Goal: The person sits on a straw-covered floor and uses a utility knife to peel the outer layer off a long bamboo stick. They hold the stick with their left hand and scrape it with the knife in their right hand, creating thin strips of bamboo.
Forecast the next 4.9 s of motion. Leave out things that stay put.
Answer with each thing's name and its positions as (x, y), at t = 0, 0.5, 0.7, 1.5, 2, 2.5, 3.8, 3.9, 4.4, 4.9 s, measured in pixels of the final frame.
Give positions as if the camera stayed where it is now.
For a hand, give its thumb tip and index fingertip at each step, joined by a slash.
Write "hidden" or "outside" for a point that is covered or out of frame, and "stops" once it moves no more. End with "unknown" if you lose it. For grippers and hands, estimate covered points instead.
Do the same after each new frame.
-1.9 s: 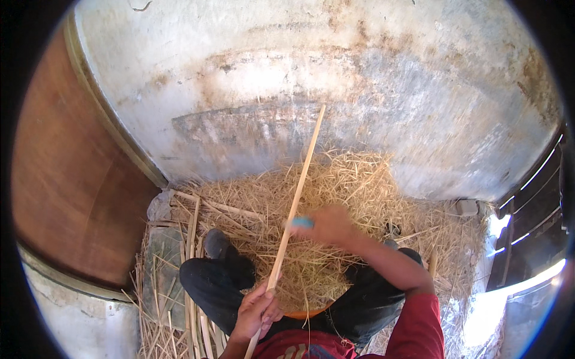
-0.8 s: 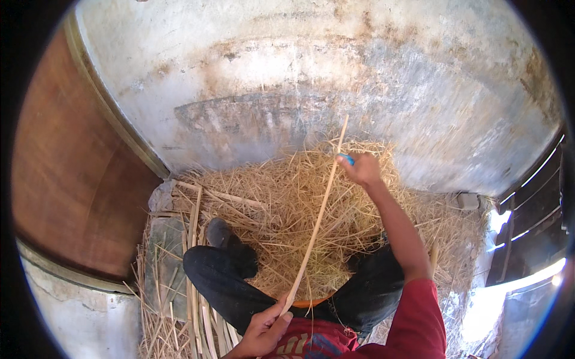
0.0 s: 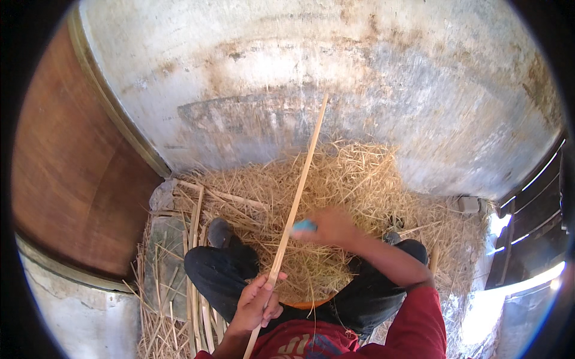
long bamboo strip: (288, 229) (297, 231) (294, 231) (298, 232) (288, 223) (295, 229) (292, 221) (300, 227) (326, 241) (289, 228)
blue utility knife: (305, 226) (324, 193) (315, 209) (365, 158) (306, 223) (316, 210) (303, 232) (326, 188) (372, 147) (300, 249)
left hand: (268, 282)/(285, 277) (274, 297)/(288, 291) (271, 296)/(286, 289) (270, 316)/(278, 311) (270, 289)/(283, 281) (275, 301)/(285, 291) (279, 288)/(285, 272) (284, 292)/(290, 275) (287, 319)/(292, 304) (271, 288)/(272, 269)
right hand: (294, 239)/(310, 228) (311, 197)/(329, 201) (304, 216)/(324, 211) (352, 150)/(366, 172) (295, 236)/(312, 225) (305, 224)/(317, 205) (303, 212)/(319, 205) (307, 201)/(324, 198) (362, 137)/(368, 157) (295, 264)/(314, 242)

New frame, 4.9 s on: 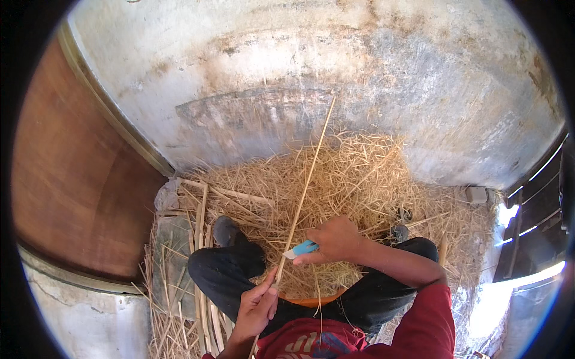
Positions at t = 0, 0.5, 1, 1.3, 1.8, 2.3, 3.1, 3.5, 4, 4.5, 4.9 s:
long bamboo strip: (294, 227) (301, 231) (298, 233) (314, 237) (312, 239) (305, 238) (296, 228) (298, 231) (309, 233) (327, 248) (290, 239)
blue utility knife: (305, 248) (325, 188) (306, 247) (347, 173) (347, 179) (325, 209) (307, 246) (322, 193) (333, 184) (384, 139) (312, 231)
left hand: (276, 289)/(277, 269) (286, 305)/(281, 283) (283, 309)/(279, 285) (293, 313)/(289, 288) (288, 318)/(285, 295) (285, 318)/(282, 295) (274, 291)/(284, 273) (282, 296)/(287, 278) (292, 305)/(292, 282) (289, 335)/(294, 319) (277, 304)/(276, 281)
right hand: (300, 264)/(320, 240) (312, 194)/(330, 194) (300, 251)/(317, 237) (331, 176)/(348, 185) (334, 176)/(348, 190) (316, 203)/(336, 204) (299, 255)/(322, 239) (306, 209)/(327, 205) (321, 195)/(343, 185) (374, 131)/(383, 146) (302, 245)/(324, 232)

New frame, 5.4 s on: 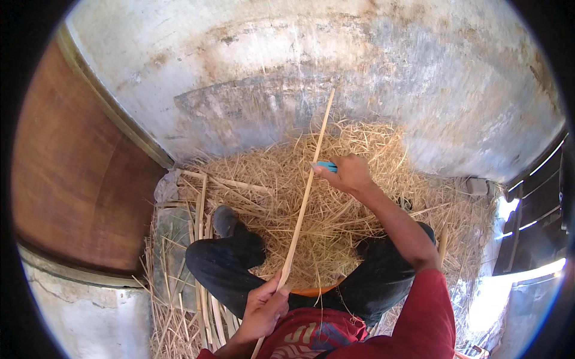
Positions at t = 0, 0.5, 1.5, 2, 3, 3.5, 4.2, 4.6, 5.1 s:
long bamboo strip: (299, 224) (293, 222) (294, 207) (301, 219) (291, 218) (303, 220) (326, 227) (300, 225) (294, 218)
blue utility knife: (328, 166) (315, 185) (309, 227) (333, 160) (314, 222) (332, 163) (377, 125) (377, 141) (305, 222)
left hand: (284, 291)/(282, 267) (283, 292)/(278, 267) (269, 280)/(284, 259) (284, 287)/(295, 271) (271, 288)/(282, 269) (280, 291)/(291, 273) (291, 314)/(296, 296) (276, 305)/(279, 284) (279, 295)/(278, 267)
right hand: (306, 182)/(330, 188) (303, 191)/(322, 181) (301, 228)/(323, 215) (317, 169)/(338, 176) (305, 231)/(325, 215) (316, 170)/(337, 171) (363, 115)/(376, 134) (361, 133)/(377, 154) (299, 226)/(317, 212)

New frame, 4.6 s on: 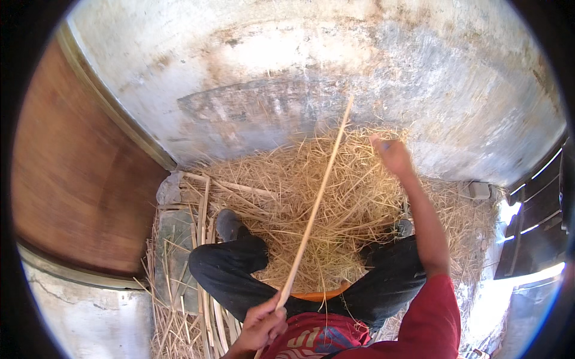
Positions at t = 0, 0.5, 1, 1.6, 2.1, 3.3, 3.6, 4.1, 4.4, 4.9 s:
long bamboo strip: (308, 231) (302, 223) (352, 241) (299, 229) (300, 232) (302, 235) (308, 218) (309, 226) (318, 230) (318, 234)
blue utility knife: (385, 146) (313, 227) (318, 216) (322, 203) (323, 200) (387, 152) (326, 213) (334, 176) (348, 157) (354, 160)
left hand: (282, 310)/(285, 289) (286, 300)/(285, 272) (304, 329)/(306, 308) (286, 294)/(282, 272) (286, 302)/(281, 280) (281, 314)/(282, 296) (291, 291)/(294, 270) (293, 301)/(290, 277) (297, 306)/(295, 282) (294, 312)/(292, 289)
right hand: (370, 139)/(385, 160) (307, 231)/(325, 217) (404, 119)/(407, 142) (309, 211)/(332, 209) (311, 206)/(328, 203) (374, 145)/(390, 165) (317, 222)/(334, 212) (321, 183)/(340, 184) (331, 161)/(350, 170) (338, 158)/(352, 173)

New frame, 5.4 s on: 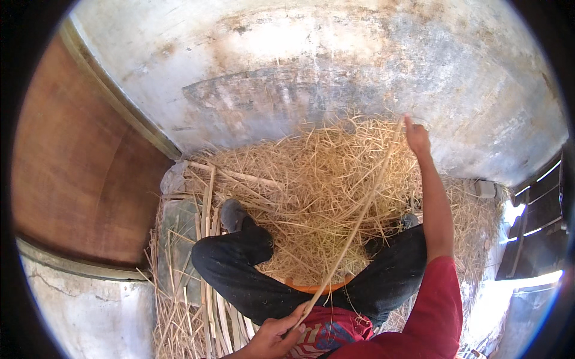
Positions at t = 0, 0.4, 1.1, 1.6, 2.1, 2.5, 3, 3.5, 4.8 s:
long bamboo strip: (351, 240) (301, 225) (305, 224) (301, 217) (302, 216) (308, 220) (316, 218) (312, 213) (290, 220)
blue utility knife: (345, 180) (331, 205) (326, 193) (322, 194) (325, 198) (326, 208) (329, 225) (320, 225) hidden
left hand: (301, 329)/(304, 309) (273, 281)/(296, 277) (284, 277)/(280, 287) (286, 275)/(280, 286) (275, 278)/(278, 296) (279, 295)/(283, 313) (280, 295)/(282, 312) (286, 275)/(289, 291) (268, 295)/(276, 309)
right hand: (405, 115)/(409, 132) (321, 217)/(347, 210) (313, 202)/(329, 194) (314, 195)/(341, 189) (315, 212)/(340, 198) (320, 200)/(335, 190) (320, 241)/(330, 224) (314, 227)/(334, 213) (368, 145)/(378, 166)

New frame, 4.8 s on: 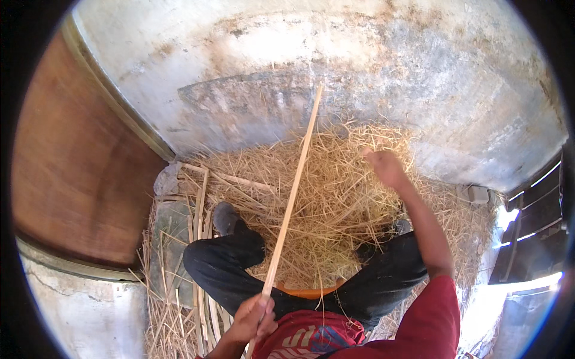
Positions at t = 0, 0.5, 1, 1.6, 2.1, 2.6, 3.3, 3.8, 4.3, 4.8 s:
long bamboo strip: (286, 223) (295, 216) (296, 222) (311, 225) (313, 227) (291, 234) (302, 231) (292, 230) (302, 242) (306, 248)
blue utility knife: hidden (304, 232) (315, 188) (344, 154) (351, 139) (343, 152) (330, 172) (302, 235) (335, 169) (355, 146)
left hand: (261, 297)/(269, 311) (270, 277)/(278, 293) (272, 277)/(280, 293) (276, 296)/(283, 311) (275, 304)/(281, 319) (263, 311)/(270, 322) (279, 288)/(285, 302) (270, 286)/(278, 300) (276, 297)/(281, 312) (275, 314)/(279, 327)
right hand: (365, 150)/(374, 171) (307, 239)/(315, 226) (314, 202)/(328, 196) (339, 162)/(350, 163) (348, 143)/(358, 148) (383, 131)/(384, 146) (309, 221)/(325, 215) (309, 226)/(322, 220) (334, 172)/(346, 179) (350, 151)/(360, 157)

